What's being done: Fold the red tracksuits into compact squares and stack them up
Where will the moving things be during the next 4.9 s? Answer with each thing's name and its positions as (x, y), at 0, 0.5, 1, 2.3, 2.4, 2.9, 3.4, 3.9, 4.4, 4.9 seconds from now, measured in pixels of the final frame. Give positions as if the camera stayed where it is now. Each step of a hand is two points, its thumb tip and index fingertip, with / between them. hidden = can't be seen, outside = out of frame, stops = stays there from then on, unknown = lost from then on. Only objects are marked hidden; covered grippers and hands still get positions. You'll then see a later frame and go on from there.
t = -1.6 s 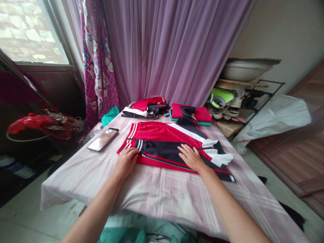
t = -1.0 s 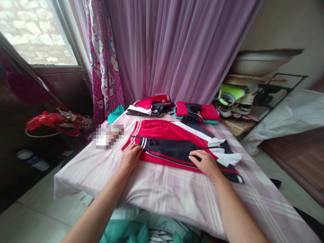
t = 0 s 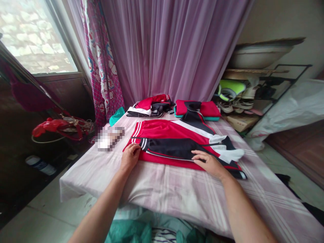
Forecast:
left hand: (139, 149)/(141, 149) (139, 153)/(142, 152) (158, 153)/(158, 146) (158, 153)/(157, 147) (158, 154)/(157, 146) (157, 153)/(156, 147) (155, 151)/(154, 146) (154, 145)/(153, 144) (145, 124)/(145, 124) (145, 123)/(144, 124)
right hand: (194, 161)/(192, 162) (195, 158)/(193, 161) (170, 152)/(169, 144) (191, 141)/(191, 132) (186, 145)/(185, 138) (185, 151)/(183, 145) (186, 151)/(184, 147) (190, 144)/(186, 144) (189, 112)/(191, 106) (196, 103)/(195, 104)

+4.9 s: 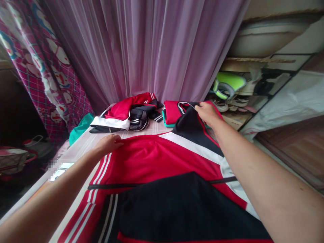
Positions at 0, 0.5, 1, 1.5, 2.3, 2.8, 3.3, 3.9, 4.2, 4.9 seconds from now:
red, navy and white tracksuit jacket: (171, 184) (176, 200) (174, 195) (173, 194) (172, 211) (176, 196) (170, 190) (170, 194) (167, 190) (170, 192)
left hand: (122, 143)/(120, 143) (114, 163)/(120, 161) (121, 170)/(126, 163) (163, 180)/(166, 168) outside/(172, 201) outside/(174, 224) unknown
right hand: (194, 107)/(193, 109) (232, 142)/(227, 141) (213, 168)/(214, 163) (230, 158)/(221, 157) (203, 199)/(191, 192) (247, 208)/(227, 191) (226, 196)/(217, 189) (211, 155)/(210, 157) (211, 154)/(209, 154) (196, 154)/(197, 147)

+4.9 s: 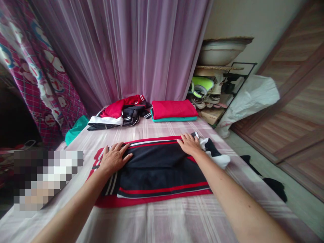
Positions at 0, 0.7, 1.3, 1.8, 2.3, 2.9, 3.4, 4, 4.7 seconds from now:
left hand: (131, 154)/(129, 144) (132, 152)/(128, 144) (132, 152)/(128, 144) (131, 152)/(128, 144) (126, 164)/(124, 154) (127, 164)/(126, 154) (95, 177)/(98, 168) (96, 179)/(100, 172) (96, 178)/(101, 172)
right hand: (176, 140)/(178, 136) (191, 135)/(195, 136) (167, 141)/(168, 135) (156, 153)/(157, 145) (157, 151)/(159, 143) (174, 159)/(174, 149) (178, 162)/(176, 156) (186, 164)/(180, 160) (169, 171)/(166, 164)

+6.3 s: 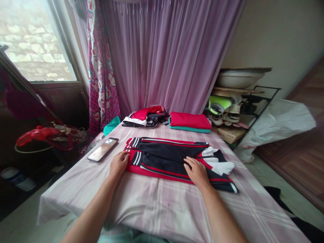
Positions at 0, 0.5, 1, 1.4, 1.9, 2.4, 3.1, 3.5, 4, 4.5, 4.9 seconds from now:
red, navy and white tracksuit jacket: (175, 160) (175, 160) (177, 161) (177, 161) (171, 159) (170, 159) (168, 166) (168, 165) (166, 162) stops
left hand: (128, 154)/(129, 153) (124, 157)/(123, 156) (123, 156)/(122, 155) (121, 158)/(120, 157) (151, 148)/(150, 142) (151, 140)/(150, 137) (153, 144)/(150, 138) stops

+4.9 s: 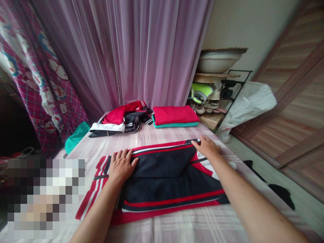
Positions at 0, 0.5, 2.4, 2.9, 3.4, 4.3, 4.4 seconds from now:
red, navy and white tracksuit jacket: (156, 179) (157, 177) (150, 167) (157, 155) (153, 171) (164, 206) (161, 190)
left hand: (137, 157)/(133, 150) (123, 158)/(118, 158) (110, 152)/(113, 148) (131, 154)/(127, 151) (125, 183)/(122, 165) (102, 219)/(111, 193) (117, 166)/(119, 164)
right hand: (192, 141)/(199, 137) (188, 132)/(187, 129) (160, 185)/(153, 181) (167, 192)/(165, 171) (186, 197)/(173, 188) (213, 204)/(202, 190) (196, 162)/(192, 154)

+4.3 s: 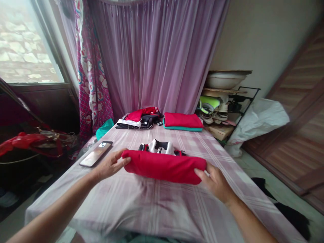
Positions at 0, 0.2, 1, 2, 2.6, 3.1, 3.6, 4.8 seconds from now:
smartphone: (96, 154) (96, 154) (96, 154) (96, 154) (97, 153) (104, 146) (106, 148) (95, 155)
left hand: (131, 158)/(133, 154) (139, 139)/(138, 142) (157, 152)/(158, 148) (141, 157)/(142, 152) (107, 152)/(98, 151) (100, 140)/(109, 140) (100, 142)/(112, 142) (116, 152)/(113, 150)
right hand: (194, 167)/(190, 163) (189, 147)/(189, 144) (161, 150)/(161, 146) (180, 166)/(181, 157) (179, 166)/(180, 157) (179, 166)/(180, 157) (179, 166)/(180, 158) (180, 165)/(183, 157)

